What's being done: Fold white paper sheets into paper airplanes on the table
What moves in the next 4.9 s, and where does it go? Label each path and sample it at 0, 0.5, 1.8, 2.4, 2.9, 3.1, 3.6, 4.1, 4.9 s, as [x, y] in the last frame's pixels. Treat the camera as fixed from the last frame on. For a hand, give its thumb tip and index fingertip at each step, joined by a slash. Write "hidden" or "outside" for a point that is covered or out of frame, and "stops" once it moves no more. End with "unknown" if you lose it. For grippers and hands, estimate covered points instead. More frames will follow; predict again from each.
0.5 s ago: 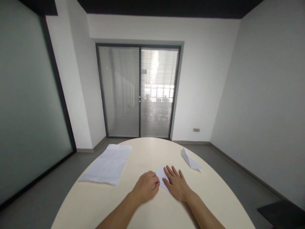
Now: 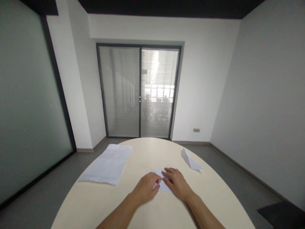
folded white paper: [162, 181] [158, 177] [157, 175] [158, 173] [158, 174] [158, 175] [159, 179] stops
left hand: [158, 185]/[162, 181] [155, 181]/[157, 178] [154, 181]/[156, 173] [153, 181]/[157, 174] [153, 178]/[156, 174] [151, 176]/[155, 176] [151, 173]/[152, 174] [148, 175]/[153, 169] [150, 178]/[156, 177]
right hand: [164, 178]/[161, 173] [161, 181]/[159, 173] [162, 187]/[158, 171] [162, 180]/[158, 174] [163, 177]/[158, 178] [163, 176]/[161, 180] [164, 172]/[162, 174] [165, 173]/[162, 171] [162, 177]/[159, 174]

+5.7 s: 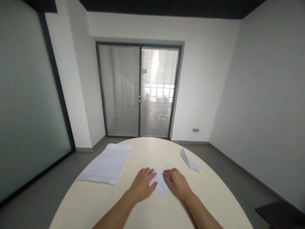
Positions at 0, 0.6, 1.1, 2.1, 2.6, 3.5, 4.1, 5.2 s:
folded white paper: [160, 181] [160, 180] [161, 181] [163, 180] [160, 177] [157, 177] [158, 174] [158, 173]
left hand: [156, 183]/[158, 174] [157, 184]/[158, 174] [160, 195]/[160, 176] [157, 182]/[161, 167] [151, 169]/[153, 171] [146, 173]/[152, 170] [157, 185]/[161, 175] [153, 175]/[156, 175]
right hand: [165, 176]/[162, 176] [165, 175]/[162, 174] [168, 174]/[165, 170] [164, 168]/[165, 164] [161, 175]/[160, 167] [167, 181]/[157, 175] [160, 184]/[154, 175] [165, 175]/[161, 171]

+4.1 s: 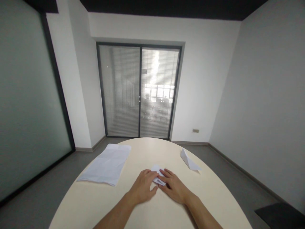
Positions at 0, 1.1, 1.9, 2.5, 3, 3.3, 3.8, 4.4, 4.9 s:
left hand: [157, 187]/[161, 177] [153, 176]/[156, 176] [150, 178]/[155, 173] [152, 180]/[155, 179] stops
right hand: [160, 186]/[154, 177] [165, 176]/[161, 173] [165, 178]/[159, 170] [157, 184]/[153, 173] [160, 181]/[155, 178] [160, 181]/[155, 177] [161, 182]/[157, 177] stops

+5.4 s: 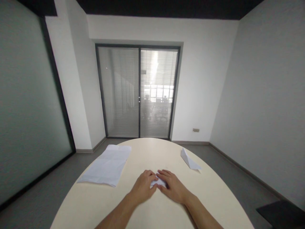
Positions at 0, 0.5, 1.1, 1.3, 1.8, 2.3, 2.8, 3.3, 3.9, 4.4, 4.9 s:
left hand: [155, 185]/[159, 180] [155, 179]/[158, 179] [154, 179]/[157, 179] [152, 176]/[154, 177] [149, 172]/[151, 171] [148, 175]/[150, 171] [153, 179]/[154, 170] [154, 181]/[154, 170] [154, 182]/[160, 176] [155, 183]/[158, 176] [153, 183]/[155, 170]
right hand: [158, 186]/[155, 175] [159, 183]/[156, 174] [159, 183]/[157, 173] [160, 180]/[159, 171] [163, 175]/[160, 167] [163, 178]/[157, 171] [160, 186]/[153, 182] [161, 184]/[157, 172] [159, 182]/[155, 176] [160, 183]/[156, 174] [161, 186]/[155, 173]

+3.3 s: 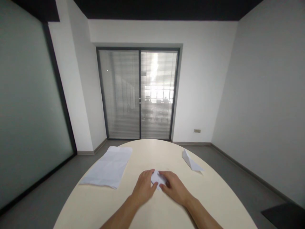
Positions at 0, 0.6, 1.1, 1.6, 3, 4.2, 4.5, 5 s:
folded white paper: [157, 179] [158, 181] [159, 182] [158, 186] [159, 176] stops
left hand: [155, 183]/[155, 171] [156, 184]/[161, 177] [157, 184]/[160, 178] [155, 184]/[157, 171] [158, 175]/[162, 174] [153, 173]/[155, 173] [155, 178]/[156, 171] [154, 173]/[156, 170]
right hand: [162, 185]/[159, 173] [161, 183]/[156, 177] [162, 184]/[158, 175] [162, 187]/[157, 174] [162, 177]/[159, 177] stops

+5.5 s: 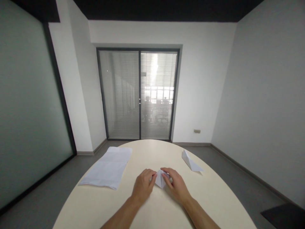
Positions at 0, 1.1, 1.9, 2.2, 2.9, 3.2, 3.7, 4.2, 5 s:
folded white paper: [160, 178] [157, 180] [155, 170] [157, 171] [157, 174] [157, 177] [158, 182] [157, 181] [158, 177]
left hand: [156, 174]/[158, 177] [150, 170]/[152, 171] [140, 165]/[142, 165] [145, 166]/[144, 165] [154, 174]/[150, 165] [152, 174]/[148, 162] [156, 186]/[161, 178] [156, 186]/[160, 177] [153, 182]/[155, 175]
right hand: [164, 175]/[160, 170] [165, 174]/[161, 174] [171, 172]/[167, 168] [170, 174]/[167, 168] [162, 176]/[162, 176] [162, 176]/[160, 176] [162, 179]/[159, 174] [159, 187]/[156, 174] [164, 181]/[164, 171]

